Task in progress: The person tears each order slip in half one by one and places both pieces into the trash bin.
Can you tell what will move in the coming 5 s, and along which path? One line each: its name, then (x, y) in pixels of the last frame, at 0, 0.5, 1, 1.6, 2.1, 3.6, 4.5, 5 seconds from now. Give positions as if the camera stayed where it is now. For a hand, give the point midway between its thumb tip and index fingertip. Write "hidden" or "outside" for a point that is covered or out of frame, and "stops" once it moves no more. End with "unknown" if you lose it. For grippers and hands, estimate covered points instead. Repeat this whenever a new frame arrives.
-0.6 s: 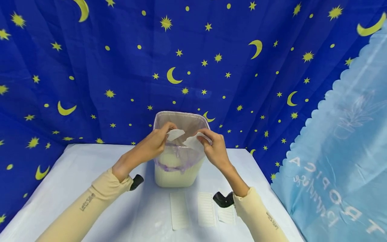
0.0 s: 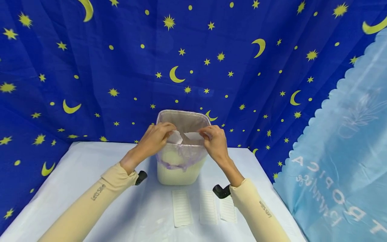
left hand: (173, 132) (174, 134) (173, 132) (168, 127) (171, 133) (188, 159) (186, 190) (182, 199)
right hand: (199, 132) (202, 135) (201, 136) (201, 133) (199, 136) (200, 147) (195, 177) (186, 197)

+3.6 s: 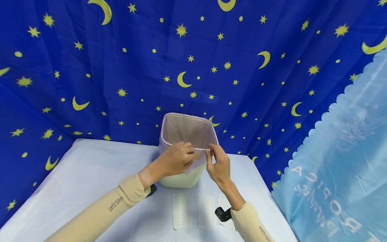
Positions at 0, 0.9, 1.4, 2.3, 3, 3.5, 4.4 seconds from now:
left hand: (194, 161) (189, 192) (184, 201) (180, 206) (176, 202) (176, 194) (175, 201)
right hand: (206, 150) (198, 180) (187, 199) (184, 204) (180, 207) (178, 206) (178, 202)

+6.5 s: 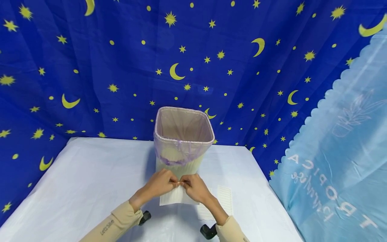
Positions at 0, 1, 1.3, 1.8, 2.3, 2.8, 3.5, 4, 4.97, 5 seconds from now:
left hand: (175, 188) (173, 188) (172, 188) (181, 190) (176, 193) (175, 192) (176, 192) (174, 196) (175, 194) (176, 194)

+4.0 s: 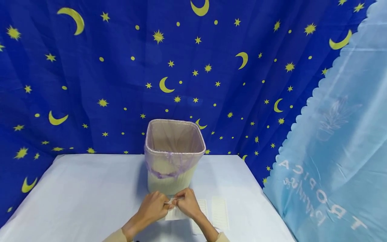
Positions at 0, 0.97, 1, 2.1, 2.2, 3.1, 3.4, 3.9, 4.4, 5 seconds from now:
white paper order slip: (174, 210) (175, 205) (175, 206) (169, 203) (169, 203) (169, 204) (169, 205) (171, 201) stops

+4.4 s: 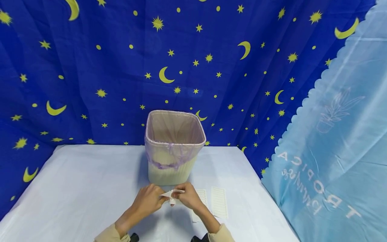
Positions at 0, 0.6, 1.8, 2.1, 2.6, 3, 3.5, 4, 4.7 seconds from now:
white paper order slip: (172, 195) (171, 193) (169, 195) (169, 194) (171, 191) (174, 187) (174, 182) (172, 162) (174, 127)
left hand: (167, 198) (166, 198) (165, 202) (166, 199) (168, 194) (169, 191) (169, 186) (166, 165) (160, 124)
right hand: (170, 197) (171, 190) (167, 195) (168, 195) (171, 189) (175, 186) (174, 180) (173, 162) (186, 126)

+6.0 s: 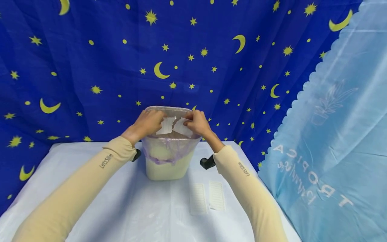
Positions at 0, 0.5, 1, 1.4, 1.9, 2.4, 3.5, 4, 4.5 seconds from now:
white paper order slip: (174, 126) (173, 129) (173, 132) (173, 135) hidden hidden hidden hidden hidden
white paper order slip: (198, 199) (198, 199) (198, 199) (198, 199) (198, 199) (198, 199) (198, 198) (194, 200) (185, 208)
left hand: (162, 119) (161, 123) (161, 127) (162, 129) (173, 129) (194, 162) (199, 191) (193, 200) (184, 205)
right hand: (182, 122) (181, 123) (181, 127) (178, 130) (180, 125) (201, 146) (194, 202) (189, 207) (184, 217)

